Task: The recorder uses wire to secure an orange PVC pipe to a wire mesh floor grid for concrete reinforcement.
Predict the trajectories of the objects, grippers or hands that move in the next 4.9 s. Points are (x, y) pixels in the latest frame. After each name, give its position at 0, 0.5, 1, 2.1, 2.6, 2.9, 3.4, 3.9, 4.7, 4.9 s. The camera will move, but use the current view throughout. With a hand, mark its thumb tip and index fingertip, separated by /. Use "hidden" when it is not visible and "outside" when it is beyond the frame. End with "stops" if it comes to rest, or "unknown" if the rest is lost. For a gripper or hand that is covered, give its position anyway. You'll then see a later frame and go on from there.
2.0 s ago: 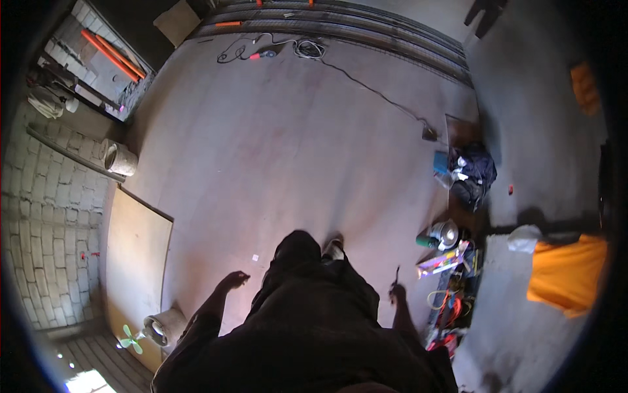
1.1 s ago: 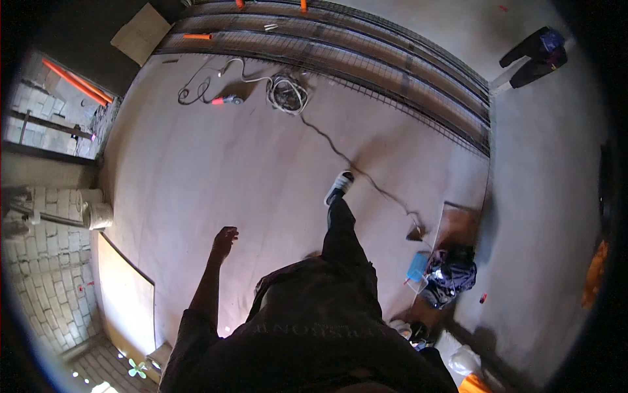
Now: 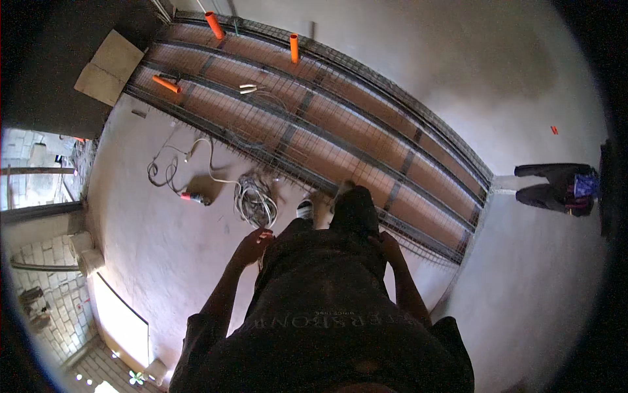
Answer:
rebar tying hook: hidden hidden hidden hidden (363, 38) (342, 35) (318, 67) (312, 81) stops
piece of thin tie wire: hidden hidden hidden hidden (290, 40) (290, 40) (292, 69) (292, 66) stops
left hand: (268, 237)/(270, 234) (308, 176)/(303, 181) (333, 122)/(325, 131) (319, 63)/(318, 71) (346, 57)/(352, 62) (281, 62)/(282, 67) (293, 62)/(291, 63) stops
right hand: (369, 238)/(375, 236) (392, 145)/(393, 148) (389, 105)/(401, 113) (374, 37)/(377, 42) (364, 28)/(369, 34) (342, 25)/(346, 29) (323, 64)/(324, 65) (315, 79)/(312, 78) (309, 65)/(309, 65) (310, 66)/(310, 65)

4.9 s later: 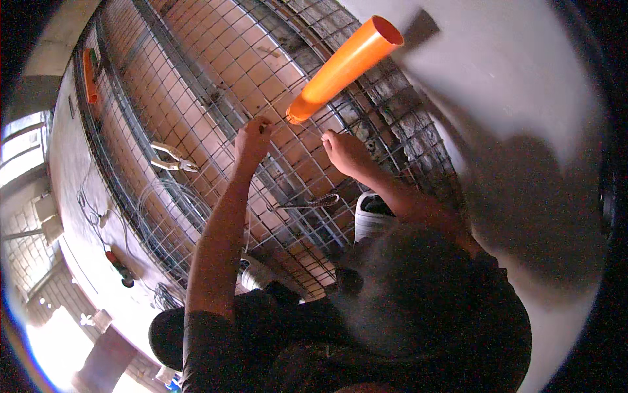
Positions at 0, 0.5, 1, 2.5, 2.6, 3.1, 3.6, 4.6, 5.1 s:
orange PVC pipe: (343, 69) (322, 78) (249, 112) (284, 90) stops
piece of thin tie wire: (267, 128) (272, 127) (283, 124) (287, 115) (289, 114) (283, 116) (290, 120) stops
left hand: (270, 127)/(267, 124) (275, 129)/(271, 126) (289, 130)/(286, 130) (294, 119)/(293, 113) (296, 120)/(295, 112) (291, 121)/(290, 109) (291, 125)/(289, 108) (288, 125)/(292, 113) (290, 120)/(294, 112)
right hand: (324, 144)/(328, 140) (339, 81)/(346, 62) (300, 106)/(304, 78) (316, 113)/(320, 85) (328, 121)/(334, 100) (330, 130)/(326, 117) (335, 124)/(319, 115) (339, 116)/(331, 103) (326, 115)/(327, 86)

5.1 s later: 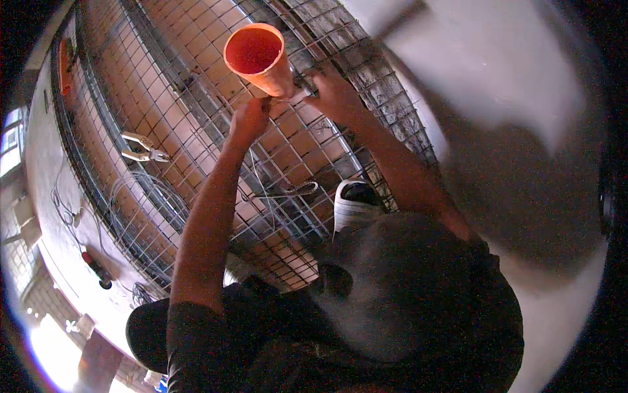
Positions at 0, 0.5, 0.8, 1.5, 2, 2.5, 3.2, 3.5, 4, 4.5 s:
piece of thin tie wire: (267, 105) (251, 151) (253, 151) (250, 158) (267, 106) (303, 91) (349, 98) (354, 97) (362, 92) (387, 81)
left hand: (266, 106)/(271, 97) (266, 105)/(270, 98) (271, 99)/(272, 100) (266, 102)/(267, 97) (265, 101)/(265, 95) (266, 101)/(267, 92) (270, 103)/(271, 98) (269, 111)/(268, 100) (335, 121)/(330, 108) (383, 91)/(380, 87)
right hand: (305, 99)/(307, 69) (274, 103)/(270, 70) (279, 94)/(277, 68) (315, 104)/(303, 97) (321, 102)/(304, 100) (322, 99)/(307, 94) (376, 86)/(366, 83) (384, 83)/(371, 85) (379, 83)/(370, 84) (366, 105)/(367, 98)

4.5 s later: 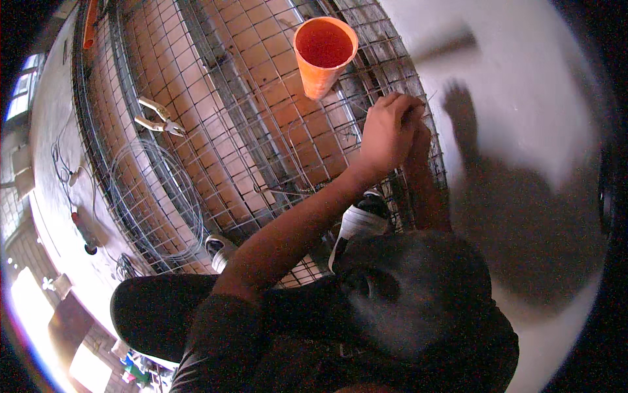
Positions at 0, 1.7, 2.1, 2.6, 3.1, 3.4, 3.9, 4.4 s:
orange PVC pipe: (323, 57) (323, 57) (323, 57) (323, 57) (272, 62) (262, 56) (258, 59) (258, 59)
piece of thin tie wire: (422, 102) (394, 110) (402, 113) (364, 123) (358, 128) (351, 125) (355, 124) (360, 122)
left hand: (422, 112)/(419, 108) (300, 113)/(296, 105) (299, 118)/(299, 109) (300, 119)/(302, 110) (296, 100)/(267, 87) (295, 92)/(258, 78) (385, 143)/(380, 136) (367, 129)/(360, 126)
right hand: (393, 120)/(395, 113) (368, 102)/(360, 104) (391, 100)/(370, 109) (378, 116)/(355, 121) (370, 125)/(350, 124) (370, 122)/(351, 124) (354, 134)/(343, 127) (343, 133)/(346, 117)

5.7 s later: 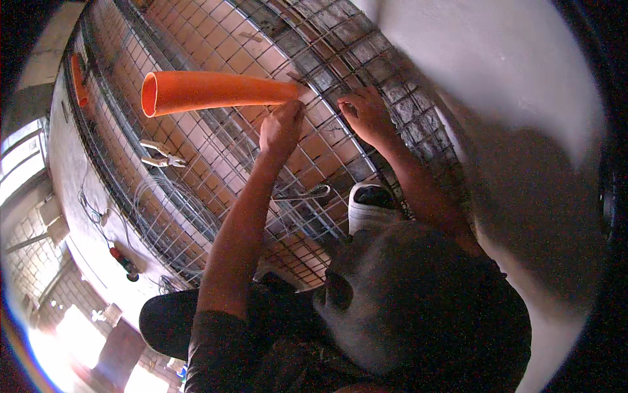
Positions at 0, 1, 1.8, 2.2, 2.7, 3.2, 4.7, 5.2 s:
orange PVC pipe: (218, 90) (218, 90) (228, 73) (222, 80) (235, 85) stops
piece of thin tie wire: (310, 104) (312, 128) (316, 127) (319, 118) (321, 121) (309, 119) (315, 118) (280, 135)
left hand: (300, 113)/(298, 110) (313, 134)/(311, 127) (263, 94)/(232, 72) (271, 101)/(236, 79) (271, 125)/(237, 116) (304, 124)/(303, 116) (284, 139)/(295, 134) (269, 148)/(279, 141)
right hand: (343, 106)/(344, 101) (318, 124)/(315, 104) (329, 130)/(325, 126) (332, 118)/(332, 116) (331, 122)/(329, 119) (320, 119)/(320, 115) (345, 101)/(345, 97) (301, 110)/(306, 78)

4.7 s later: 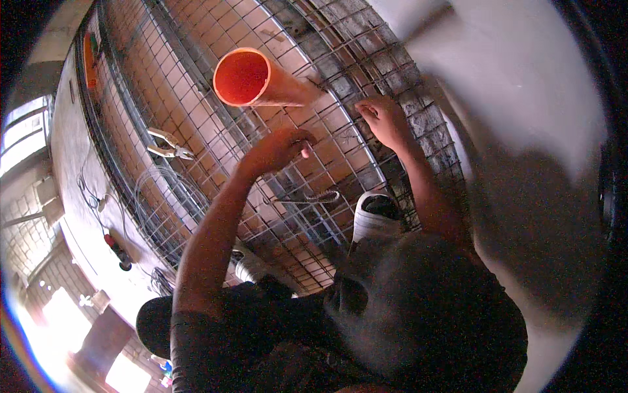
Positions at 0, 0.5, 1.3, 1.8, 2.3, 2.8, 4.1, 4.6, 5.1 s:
orange PVC pipe: (262, 82) (262, 82) (292, 54) (289, 59) (276, 64) (290, 54) stops
piece of thin tie wire: (332, 124) (295, 137) (295, 131) (303, 115) (316, 112) (318, 108) (327, 100) (344, 102) (343, 103)
left hand: (299, 141)/(310, 137) (283, 148)/(293, 142) (304, 135)/(310, 126) (304, 123)/(308, 115) (316, 126)/(321, 117) (318, 124)/(324, 115) (325, 113)/(329, 110) (332, 108)/(338, 106) (331, 113)/(330, 109)
right hand: (362, 109)/(362, 105) (322, 114)/(330, 83) (299, 88)/(296, 65) (298, 81)/(291, 58) (294, 105)/(292, 79) (298, 93)/(295, 66) (349, 88)/(350, 76) (358, 111)/(355, 103) (355, 110)/(355, 103)

